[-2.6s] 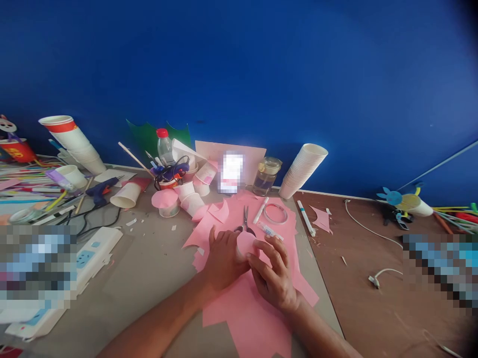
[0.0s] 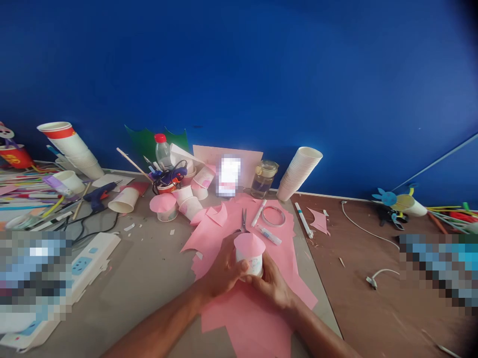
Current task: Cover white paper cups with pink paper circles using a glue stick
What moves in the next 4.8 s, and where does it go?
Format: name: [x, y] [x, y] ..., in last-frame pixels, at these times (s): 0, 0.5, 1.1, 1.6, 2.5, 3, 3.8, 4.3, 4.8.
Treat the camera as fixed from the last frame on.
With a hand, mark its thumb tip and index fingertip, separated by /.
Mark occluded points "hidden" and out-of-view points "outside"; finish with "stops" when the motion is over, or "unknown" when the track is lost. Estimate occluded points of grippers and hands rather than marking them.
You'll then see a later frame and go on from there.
left hand: [249, 261]/[250, 239] [236, 239]/[236, 234] [229, 240]/[232, 242] [228, 240]/[233, 243] [219, 229]/[233, 221] [227, 234]/[243, 234] [229, 236]/[244, 235] [231, 236]/[244, 234] [229, 229]/[238, 224]
right hand: [246, 275]/[243, 250] [266, 258]/[246, 265] [261, 256]/[244, 265] [258, 259]/[243, 268] [258, 263]/[240, 266] [255, 261]/[239, 265] [255, 262]/[239, 269] stops

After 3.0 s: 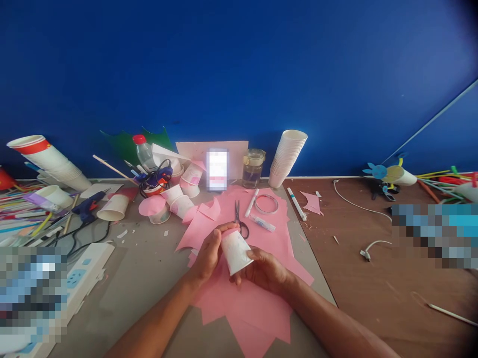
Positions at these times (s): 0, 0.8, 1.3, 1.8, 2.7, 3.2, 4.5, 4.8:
left hand: [216, 228]/[234, 226] [219, 230]/[236, 228] [220, 231]/[235, 226] [218, 224]/[229, 218] [224, 226]/[235, 229] [226, 227]/[236, 231] [222, 229]/[233, 233] [220, 225]/[227, 233]
right hand: [247, 252]/[232, 257] [247, 252]/[232, 261] [247, 252]/[233, 262] [247, 251]/[233, 262] [244, 254]/[233, 267] [240, 253]/[234, 268] [247, 244]/[232, 270] [252, 234]/[228, 260]

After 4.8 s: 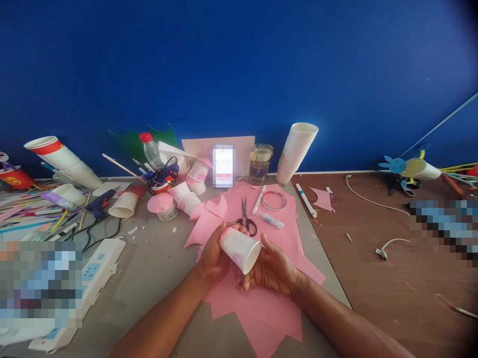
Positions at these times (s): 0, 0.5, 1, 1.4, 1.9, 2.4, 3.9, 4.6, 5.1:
white paper cup with pink paper top: [240, 250] [237, 248] [244, 244] [243, 243] [246, 241] [246, 244] [248, 245] [251, 245] [244, 250]
left hand: [228, 221]/[235, 229] [226, 218]/[237, 226] [230, 222]/[239, 222] [229, 222]/[239, 221] [231, 222]/[242, 221] [230, 220]/[244, 221] [234, 223]/[249, 224] [228, 219]/[242, 215] [229, 222]/[241, 220]
right hand: [261, 231]/[236, 257] [239, 271]/[243, 235] [250, 256]/[249, 232] [248, 254]/[250, 230] [250, 251]/[252, 230] [244, 255]/[255, 223] [248, 249]/[254, 235] [254, 249]/[255, 237] [243, 276]/[253, 241]

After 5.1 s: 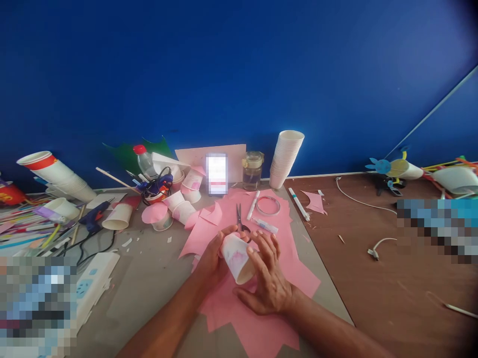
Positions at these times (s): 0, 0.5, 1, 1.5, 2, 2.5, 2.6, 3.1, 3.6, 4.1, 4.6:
white paper cup with pink paper top: [238, 258] [237, 257] [239, 257] [250, 242] [228, 234] [225, 227] [215, 222] [151, 233] [148, 241] stops
left hand: [223, 230]/[235, 228] [224, 229]/[237, 229] [226, 230]/[239, 230] [227, 236]/[250, 241] [233, 245]/[238, 230] [230, 241]/[227, 224] [219, 236]/[214, 220] [157, 246]/[151, 235] [146, 263]/[134, 252] [182, 220]/[182, 215] [185, 215]/[183, 213]
right hand: [238, 285]/[246, 248] [245, 265]/[243, 242] [241, 262]/[241, 241] [250, 251]/[258, 233] [247, 265]/[247, 243] [247, 257]/[250, 237] [246, 257]/[248, 237] [242, 257]/[246, 237] [244, 259]/[247, 237] [244, 257]/[246, 237] [244, 253]/[244, 236]

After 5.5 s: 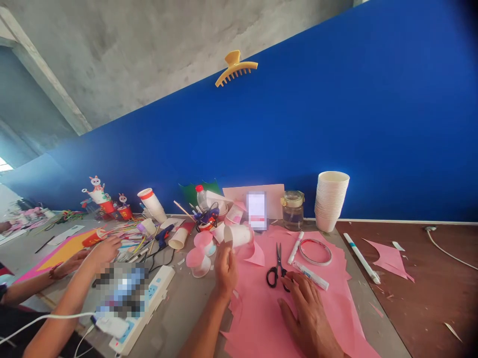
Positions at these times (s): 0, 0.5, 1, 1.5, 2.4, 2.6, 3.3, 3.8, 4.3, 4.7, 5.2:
white paper cup with pink print: [238, 236] [247, 241] [236, 236] [244, 240] stops
small pink paper piece: [255, 255] [255, 255] [255, 255] [255, 255] [255, 255] [255, 255] hidden hidden [249, 254] [254, 250] [263, 264]
left hand: [234, 249]/[235, 253] [243, 251]/[243, 247] [232, 249]/[229, 244] [232, 246]/[231, 242] [255, 261]/[275, 285] [266, 271]/[282, 296] [268, 277]/[277, 282] [263, 271]/[272, 276] [246, 250]/[251, 252] [253, 261]/[259, 256] [257, 270]/[265, 267]
right hand: [283, 298]/[281, 280] [285, 298]/[281, 282] [285, 297]/[281, 282] [285, 297]/[280, 282] [288, 296]/[281, 283] [290, 296]/[282, 283] [296, 282]/[289, 273] [316, 257]/[308, 257] [279, 270]/[276, 273] [281, 271]/[281, 278] [280, 272]/[273, 270]

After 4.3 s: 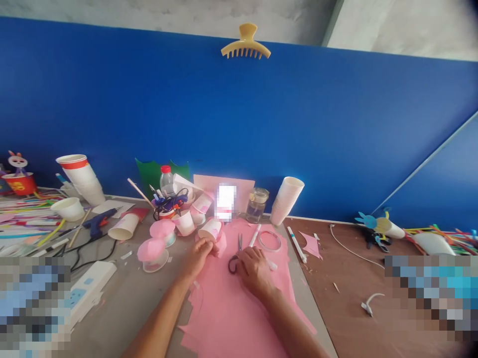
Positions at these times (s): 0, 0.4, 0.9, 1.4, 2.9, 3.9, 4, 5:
thin tape roll: [270, 241] [270, 241] [270, 241] [270, 241] [270, 241] [269, 233] [267, 233] [219, 294]
small pink paper piece: [219, 245] [222, 240] [228, 254] [232, 246] hidden hidden hidden hidden
left hand: [213, 241]/[216, 243] [217, 252]/[223, 246] [219, 260]/[226, 257] [223, 251]/[225, 253] [223, 257]/[224, 264] [222, 256]/[224, 265] [223, 256]/[225, 264] [218, 253]/[221, 257]
right hand: [242, 259]/[238, 262] [243, 259]/[241, 265] [242, 260]/[236, 259] [244, 255]/[242, 246] [285, 240]/[288, 230] [273, 241]/[266, 242] [270, 241]/[263, 242] [236, 296]/[230, 290]

